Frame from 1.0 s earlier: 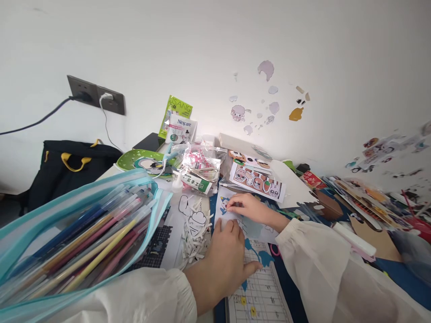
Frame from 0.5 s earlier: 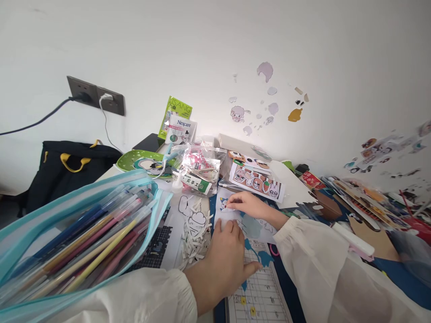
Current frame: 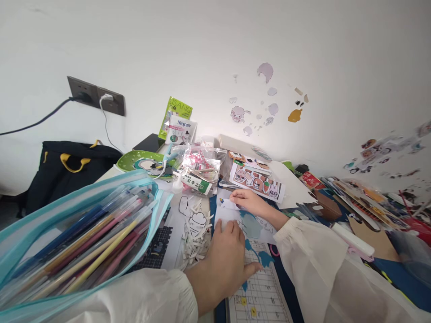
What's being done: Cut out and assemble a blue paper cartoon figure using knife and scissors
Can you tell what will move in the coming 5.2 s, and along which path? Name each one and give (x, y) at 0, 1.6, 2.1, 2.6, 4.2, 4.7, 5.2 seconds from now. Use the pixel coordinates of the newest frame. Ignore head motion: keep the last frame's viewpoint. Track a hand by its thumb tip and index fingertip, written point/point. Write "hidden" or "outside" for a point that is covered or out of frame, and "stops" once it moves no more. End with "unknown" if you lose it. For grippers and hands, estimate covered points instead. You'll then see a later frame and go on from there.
blue cartoon figure paper cutout: (228, 203) (231, 198) hidden hidden hidden (244, 195) (238, 202)
left hand: (264, 264)/(241, 234) (265, 259)/(242, 234) (265, 263)/(242, 234) (264, 262)/(241, 233) (262, 263)/(242, 233) (262, 262)/(242, 233) (255, 252)/(242, 235)
right hand: (226, 200)/(224, 197) (228, 190)/(228, 188) unknown

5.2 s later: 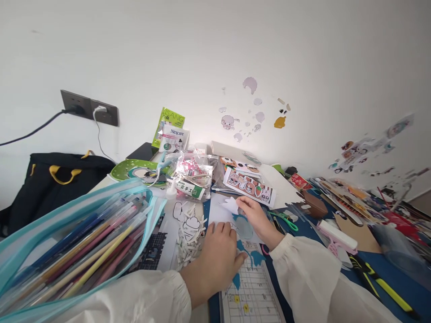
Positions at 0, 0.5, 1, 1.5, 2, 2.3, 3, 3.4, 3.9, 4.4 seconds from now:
blue cartoon figure paper cutout: (231, 205) (237, 206) (242, 233) (250, 224) (242, 205) (244, 209) (238, 212) (234, 211) (227, 193) (228, 190)
small white head-shaped paper cutout: hidden (242, 192) (249, 209) (259, 209) (256, 207) (255, 207) (252, 208) (254, 209) (241, 205) (230, 205)
left hand: (246, 251)/(234, 237) (237, 219)/(244, 226) (250, 212)/(241, 220) (259, 234)/(253, 217) (244, 216)/(246, 224) (247, 208)/(247, 216) (244, 201)/(234, 212) (231, 195)/(228, 206) (224, 181)/(219, 187) (220, 180)/(221, 187)
right hand: (236, 197)/(234, 193) (254, 208)/(251, 211) (263, 229)/(265, 219) (255, 205)/(255, 212) (255, 203)/(251, 203) (257, 203)/(255, 203) (255, 204)/(254, 204) (259, 206)/(258, 208) (240, 199)/(239, 198) (231, 198)/(231, 195)

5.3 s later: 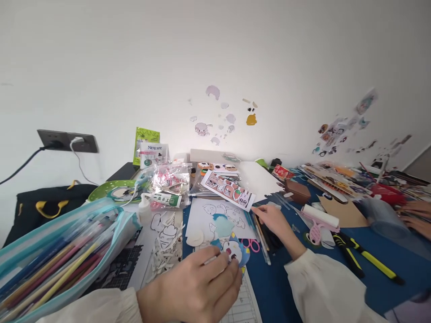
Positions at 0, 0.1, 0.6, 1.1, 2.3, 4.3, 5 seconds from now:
blue cartoon figure paper cutout: (231, 252) (233, 252) (234, 250) (233, 249) (267, 275) (327, 283) (314, 297)
printed strip of cartoon animal pictures: (228, 190) (227, 190) (224, 181) (221, 184) stops
left hand: (238, 282)/(240, 273) (237, 282)/(242, 276) (231, 276)/(239, 274) (232, 274)/(239, 271) (193, 322)/(206, 311) outside/(305, 305) unknown
right hand: (250, 206)/(250, 208) (248, 205)/(248, 204) (249, 186)/(251, 183) (247, 190)/(249, 187) (278, 272)/(273, 279) (310, 259)/(316, 280) (305, 274)/(313, 290)

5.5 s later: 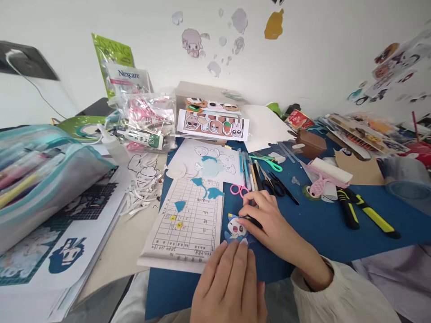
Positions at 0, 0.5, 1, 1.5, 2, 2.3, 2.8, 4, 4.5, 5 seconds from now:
black pen-style craft knife: (259, 178) (259, 178) (259, 178) (275, 167) (285, 212) (287, 200) (296, 235) (304, 276) (298, 255) (287, 252)
left hand: (261, 278)/(257, 255) (257, 270)/(248, 249) (277, 265)/(251, 219) (276, 267)/(252, 222) (265, 265)/(251, 237) (253, 259)/(249, 240) (252, 259)/(250, 243) (257, 256)/(254, 238) (255, 252)/(250, 233) (246, 246)/(251, 231)
right hand: (239, 217)/(242, 223) (249, 244)/(234, 225) (270, 183)/(267, 185) (267, 172)/(268, 181) (286, 215)/(273, 207) (280, 211)/(272, 205) (296, 215)/(279, 201) (270, 241)/(261, 230) (270, 237)/(260, 223) (268, 238)/(263, 233)

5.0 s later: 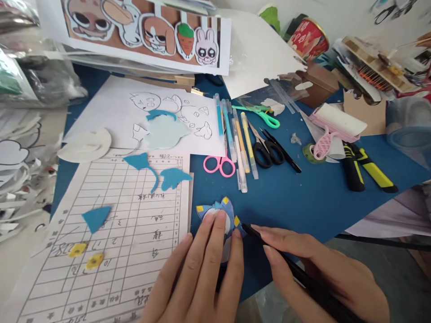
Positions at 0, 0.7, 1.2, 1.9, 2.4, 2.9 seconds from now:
black pen-style craft knife: (303, 278) (326, 274) (334, 304) (318, 289) (310, 283) hidden
left hand: (232, 262)/(238, 230) (231, 261)/(226, 241) (230, 266)/(233, 253) (234, 265)/(240, 238) (238, 266)/(241, 237) (204, 310)/(231, 313)
right hand: (267, 244)/(258, 237) (330, 244)/(283, 249) (288, 246)/(270, 237) (266, 243)/(260, 241) (268, 246)/(259, 245) outside

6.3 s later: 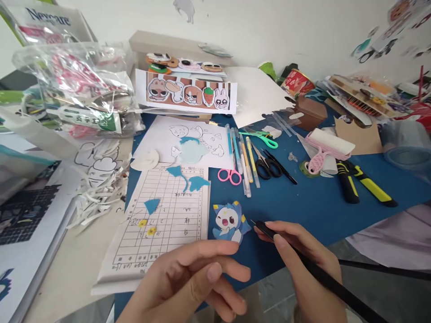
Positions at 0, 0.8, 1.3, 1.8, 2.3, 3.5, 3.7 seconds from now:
black pen-style craft knife: (315, 270) (308, 268) (292, 264) (287, 248) (286, 248) (283, 253) (285, 256)
right hand: (272, 231)/(265, 229) (264, 233)/(260, 226) (266, 235)/(261, 234) (266, 231)/(261, 229) (265, 232)/(260, 232) (265, 236)/(259, 232) (262, 232)/(258, 231)

